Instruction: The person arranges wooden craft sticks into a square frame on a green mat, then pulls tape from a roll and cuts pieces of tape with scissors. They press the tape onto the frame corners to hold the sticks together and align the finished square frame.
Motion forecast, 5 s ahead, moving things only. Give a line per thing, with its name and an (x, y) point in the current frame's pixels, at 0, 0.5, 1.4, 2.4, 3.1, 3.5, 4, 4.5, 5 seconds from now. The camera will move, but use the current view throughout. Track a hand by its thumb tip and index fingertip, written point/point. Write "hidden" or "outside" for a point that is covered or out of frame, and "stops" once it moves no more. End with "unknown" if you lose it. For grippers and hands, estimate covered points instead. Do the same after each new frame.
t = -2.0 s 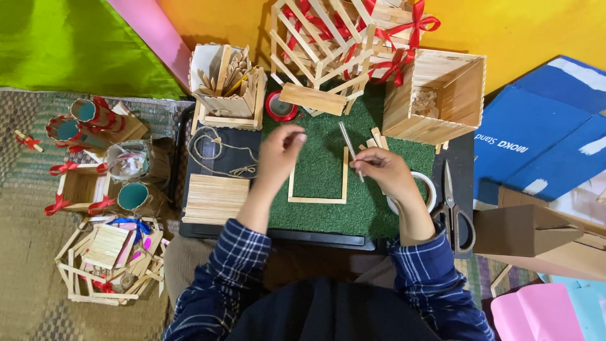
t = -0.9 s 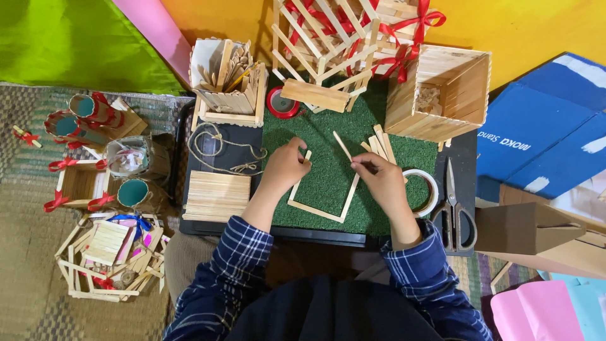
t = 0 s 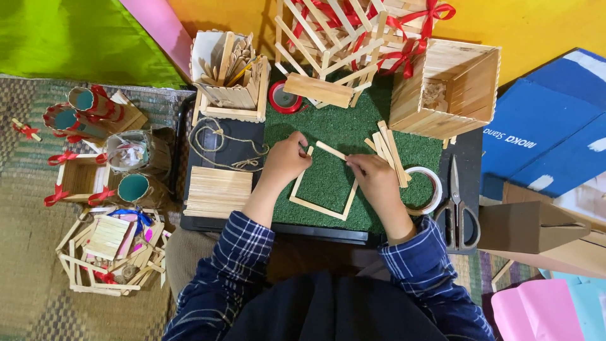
square craft stick frame: (328, 184) (327, 185) (326, 183) (326, 184) (329, 184) (328, 184) (327, 183) (328, 160) (319, 165)
wooden craft stick: (338, 154) (333, 158) (335, 157) (335, 159) (338, 158) (338, 159) (336, 157) (345, 137) (333, 143)
left hand: (309, 159)/(305, 148) (309, 160)/(304, 148) (307, 160)/(316, 145) (311, 149)/(313, 142) (312, 148)/(313, 143) (313, 149)/(312, 143) (309, 145)/(312, 141) (288, 123)/(294, 119) (311, 128)/(311, 126)
right hand: (353, 165)/(348, 159) (347, 165)/(344, 160) (366, 160)/(357, 150) (360, 168)/(360, 166) (359, 167)/(361, 162) (363, 166)/(363, 165) (358, 171)/(362, 159) (365, 152)/(366, 149) (351, 158)/(352, 151)

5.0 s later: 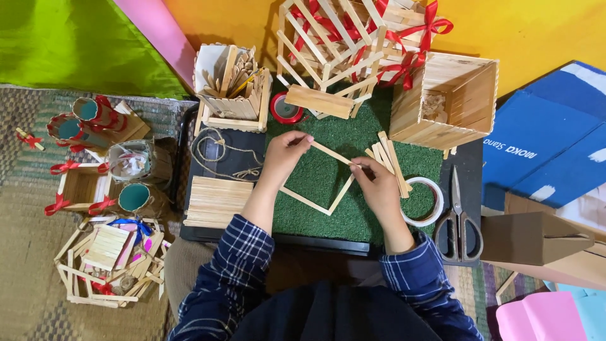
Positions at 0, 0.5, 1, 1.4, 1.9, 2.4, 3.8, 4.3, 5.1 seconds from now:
square craft stick frame: (320, 176) (319, 179) (318, 176) (326, 168) stops
wooden craft stick: (334, 154) (334, 156) (333, 154) (339, 145) (338, 144) stops
wooden craft stick: hidden hidden hidden hidden (387, 159) (400, 152) (390, 151) (357, 167) (357, 176)
left hand: (312, 140)/(312, 138) (311, 139)/(312, 139) (311, 141)/(311, 141) (310, 149)/(308, 139) (308, 150)/(306, 142) (308, 151)/(307, 144) (307, 151)/(307, 146) (307, 149)/(305, 144) (309, 143)/(305, 141)
right hand: (352, 169)/(353, 163) (356, 168)/(354, 163) (357, 168)/(356, 163) (362, 160)/(362, 154) (385, 172)/(392, 157) (396, 158)/(401, 147) (397, 160)/(402, 156) (360, 172)/(362, 172) (430, 198)/(432, 185)

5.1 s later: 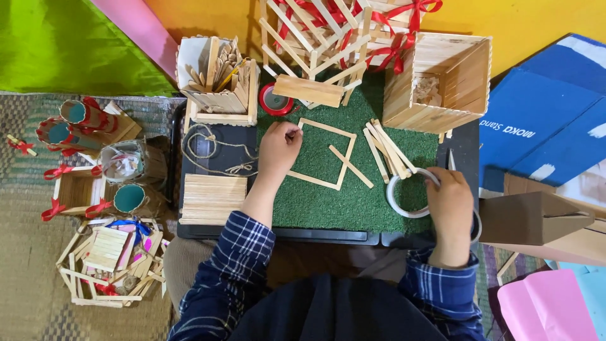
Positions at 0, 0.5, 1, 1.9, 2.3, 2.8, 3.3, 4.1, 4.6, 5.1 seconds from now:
white tape roll: (414, 192) (441, 186) (466, 178) (352, 168) (339, 169) (337, 152) (327, 153) (331, 174) (339, 193) (327, 166)
left hand: (302, 134)/(298, 133) (311, 133)/(311, 131) (409, 188)/(414, 179) (333, 163)/(336, 135) (307, 160)/(316, 144) (314, 169)/(317, 127) (296, 151)/(300, 126) (312, 166)/(318, 143) (334, 191)/(340, 199) (339, 182)/(342, 177)
right hand: (427, 184)/(429, 171) (460, 185)/(464, 167) (483, 185)/(497, 168) (380, 183)/(378, 162) (374, 187)/(358, 184) (372, 156)/(353, 165) (365, 166)/(347, 177) (348, 199)/(337, 197) (372, 179)/(353, 181) (348, 178)/(347, 170)

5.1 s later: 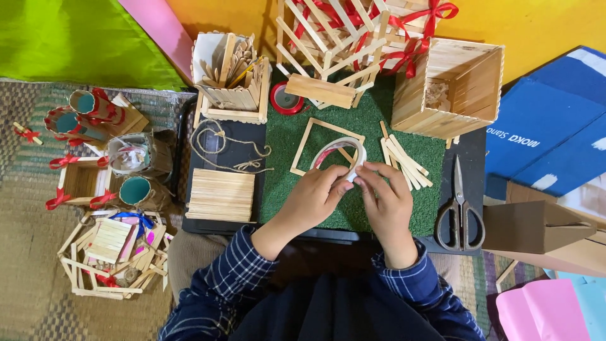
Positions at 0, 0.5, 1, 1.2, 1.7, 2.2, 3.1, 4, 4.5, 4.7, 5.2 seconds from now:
white tape roll: (338, 163) (334, 154) (339, 165) (319, 148) (321, 150) (318, 148) (319, 155) (313, 153) (306, 148) (303, 145) (314, 150)
scissors: (459, 206) (459, 206) (459, 206) (459, 206) (469, 207) (401, 214) (360, 200) (373, 190) (349, 195) (349, 195) (359, 192)
left hand: (350, 180)/(353, 175) (349, 181)/(352, 156) (349, 182)/(353, 181) (322, 150)/(325, 154) (319, 155)/(318, 157) (316, 152)/(317, 157) (314, 161)/(314, 166) (309, 155)/(313, 157) (315, 161)/(308, 150) (315, 157)/(307, 146) (313, 152)/(319, 158)
right hand: (358, 176)/(357, 168) (369, 179)/(366, 178) (398, 187)/(425, 171) (435, 189)/(448, 182) (460, 217)/(478, 221) (381, 234)/(380, 214) (367, 235)/(348, 196) (369, 222)/(370, 193) (343, 236)/(365, 201) (342, 236)/(362, 201) (355, 238)/(361, 195)

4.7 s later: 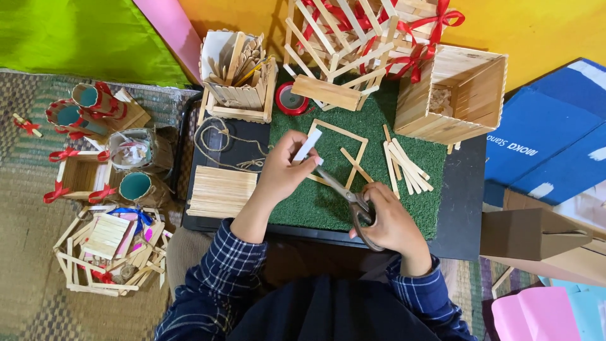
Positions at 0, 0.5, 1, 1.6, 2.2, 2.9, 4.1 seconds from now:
white tape roll: (307, 147) (318, 152) (322, 160) (310, 145) (309, 149) (303, 137) (325, 166)
scissors: (351, 197) (362, 194) (359, 194) (368, 198) (351, 200) (364, 196) (367, 197)
left hand: (318, 159)/(311, 148) (317, 154)/(322, 160) (324, 160)/(328, 167) (314, 148)/(312, 147) (318, 167)/(312, 148) (312, 145)/(310, 130) (327, 172)/(335, 162)
right hand: (342, 238)/(363, 204) (357, 240)/(362, 197) (355, 245)/(360, 204) (355, 240)/(374, 204) (358, 232)/(367, 204) (350, 242)/(368, 202) (364, 247)/(370, 205)

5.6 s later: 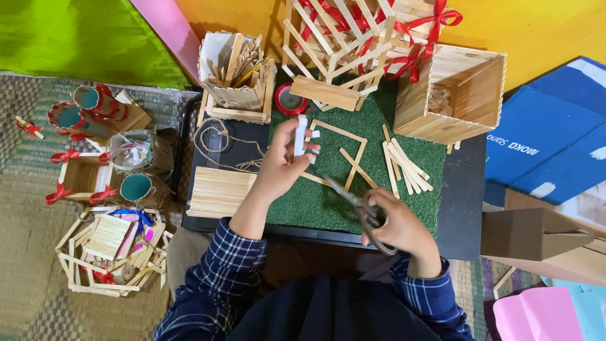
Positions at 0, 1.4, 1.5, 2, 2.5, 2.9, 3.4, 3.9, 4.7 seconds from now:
white tape roll: (300, 136) (328, 165) (328, 165) (329, 165) (327, 162) (322, 157) (312, 150) (307, 149) (328, 154)
scissors: (359, 205) (373, 198) (373, 198) (373, 197) (371, 194) (362, 193) (353, 195) (348, 200) (368, 194)
left hand: (310, 157)/(303, 125) (323, 183)/(333, 160) (324, 183)/(334, 160) (324, 182)/(335, 159) (307, 154)/(306, 130) (319, 160)/(308, 123) (324, 163)/(312, 128) (316, 163)/(315, 129) (330, 166)/(322, 150)
right hand: (353, 240)/(366, 212) (375, 236)/(368, 206) (374, 238)/(370, 208) (371, 236)/(372, 210) (354, 234)/(376, 208) (346, 225)/(373, 206) (350, 223)/(365, 203) (340, 234)/(361, 211) (355, 236)/(372, 209)

